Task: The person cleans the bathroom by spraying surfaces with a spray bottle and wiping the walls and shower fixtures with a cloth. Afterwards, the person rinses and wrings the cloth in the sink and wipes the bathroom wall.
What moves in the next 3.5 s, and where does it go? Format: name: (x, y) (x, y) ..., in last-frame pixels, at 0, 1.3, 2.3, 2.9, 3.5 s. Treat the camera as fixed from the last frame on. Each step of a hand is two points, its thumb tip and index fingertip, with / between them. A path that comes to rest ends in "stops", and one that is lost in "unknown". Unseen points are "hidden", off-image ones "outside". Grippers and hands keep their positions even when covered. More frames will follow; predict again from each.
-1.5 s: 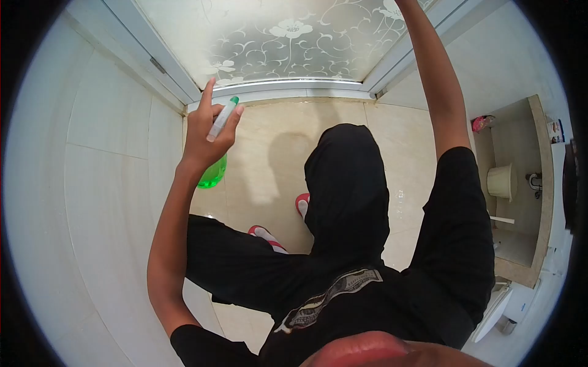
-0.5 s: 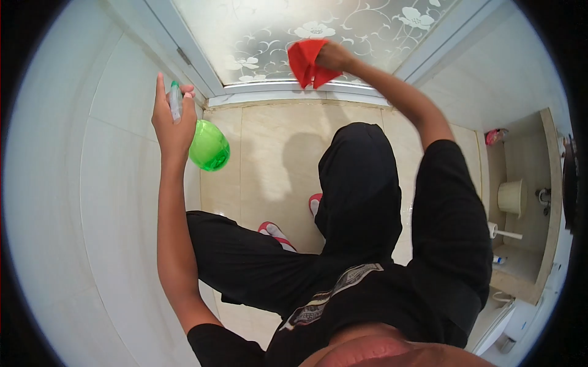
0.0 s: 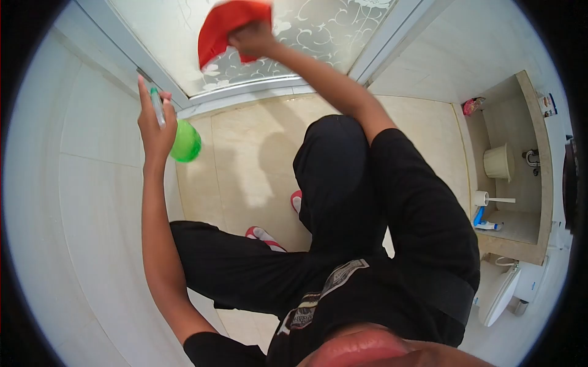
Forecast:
green spray bottle: (179, 135) (166, 148) hidden hidden hidden
red cloth: (228, 28) (317, 4) hidden hidden hidden
left hand: (166, 102)/(143, 77) (157, 115)/(140, 90) unknown
right hand: (232, 34)/(229, 24) (296, 14)/(307, 1) unknown

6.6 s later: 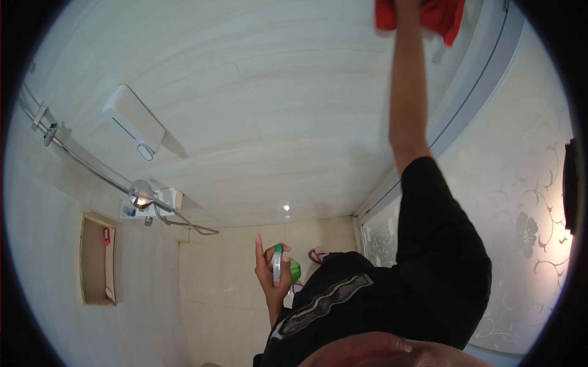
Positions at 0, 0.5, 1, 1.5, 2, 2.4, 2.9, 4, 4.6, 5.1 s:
green spray bottle: hidden (281, 280) (273, 267) (266, 254) (301, 229) (293, 226) (283, 239) (263, 266) (261, 268) hidden
red cloth: hidden (317, 146) (342, 142) (368, 139) (442, 52) (356, 161) (393, 56) (271, 70) (275, 101) hidden

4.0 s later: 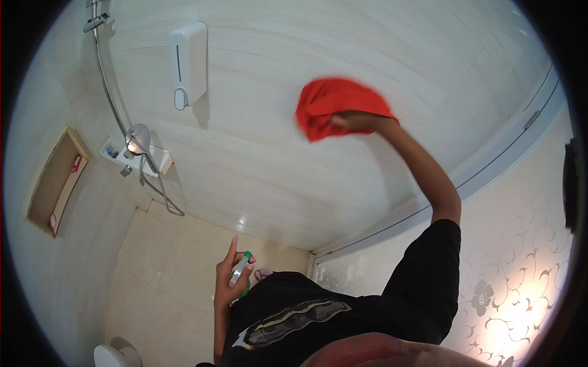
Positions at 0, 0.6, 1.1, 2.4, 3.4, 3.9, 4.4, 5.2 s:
green spray bottle: (242, 277) (238, 278) hidden (218, 282) (187, 315) (223, 257) (257, 272) (264, 267)
red cloth: (338, 106) (323, 133) hidden (401, 5) (263, 110) (301, 103) (435, 117) (444, 159)
right hand: (339, 109)/(333, 92) (318, 143)/(308, 122) unknown

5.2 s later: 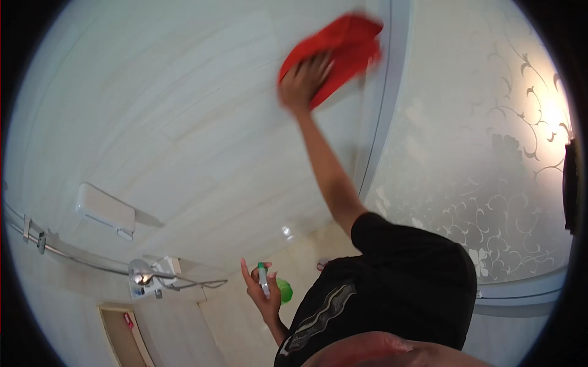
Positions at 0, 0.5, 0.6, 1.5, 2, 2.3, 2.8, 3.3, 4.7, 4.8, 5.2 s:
green spray bottle: (278, 288) (273, 280) (265, 283) (297, 355) (319, 358) outside outside outside hidden hidden hidden
red cloth: (334, 57) (310, 113) (303, 114) (235, 347) outside outside outside outside (268, 331) (267, 331) (255, 337)
left hand: (270, 274)/(242, 260) (256, 271)/(233, 267) (255, 278)/(232, 278) (286, 358)/outside outside outside outside outside/(440, 359) outside outside outside
right hand: (294, 61)/(312, 49) (271, 132)/(274, 118) (258, 141)/(259, 128) (241, 354)/(241, 359) outside outside outside outside (276, 333)/(272, 331) (276, 334)/(272, 333) (253, 338)/(250, 335)

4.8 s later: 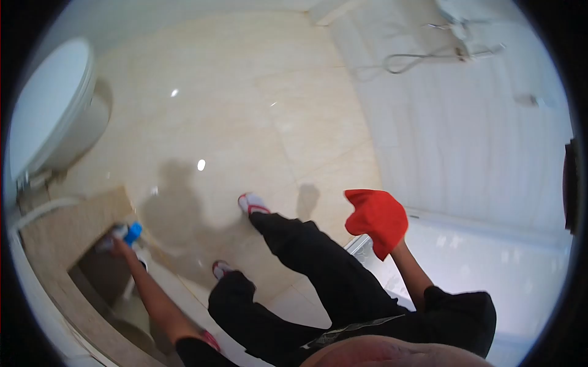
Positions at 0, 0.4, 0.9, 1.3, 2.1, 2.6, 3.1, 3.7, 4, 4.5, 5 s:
red cloth: (378, 219) (411, 215) (492, 198) (505, 121) (525, 46) (506, 16) (483, 13) (521, 35) (523, 36) hidden hidden
white spray bottle with blue nozzle: (116, 236) (170, 262) (504, 112) outside hidden hidden hidden hidden outside outside outside
left hand: (110, 232)/(112, 239) (154, 263)/(143, 262) (523, 74)/(511, 80) unknown
right hand: (352, 225)/(355, 217) (410, 208)/(412, 201) (492, 180)/(490, 175) (506, 114)/(503, 112) (518, 31)/(517, 33) unknown

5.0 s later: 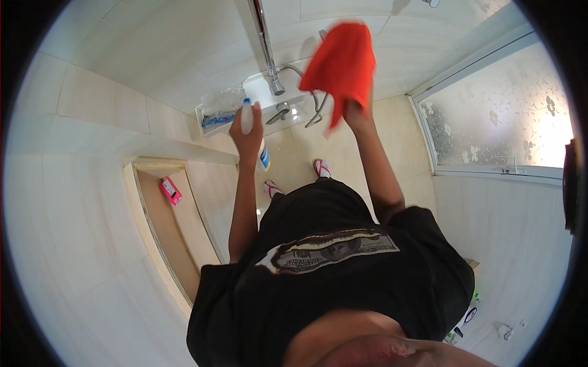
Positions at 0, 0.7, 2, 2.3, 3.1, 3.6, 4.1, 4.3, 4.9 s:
red cloth: (342, 66) (272, 66) (264, 54) outside (266, 77) (268, 70) (264, 76) stops
white spray bottle with blue nozzle: (258, 145) (217, 187) (208, 182) (210, 175) (223, 191) (218, 197) (208, 183) (219, 187) (218, 187)
left hand: (256, 108)/(255, 113) (203, 160)/(208, 163) (189, 152)/(196, 156) (194, 145)/(199, 149) (211, 163)/(215, 166) (206, 170)/(210, 173) (210, 162)/(212, 163) (219, 164)/(222, 166) (222, 163)/(224, 167)
right hand: (325, 67)/(333, 51) (257, 56)/(260, 60) (248, 36)/(256, 35) outside (254, 66)/(258, 67) (263, 54)/(266, 56) (255, 68)/(257, 66) (257, 56)/(263, 59) (256, 71)/(259, 71)

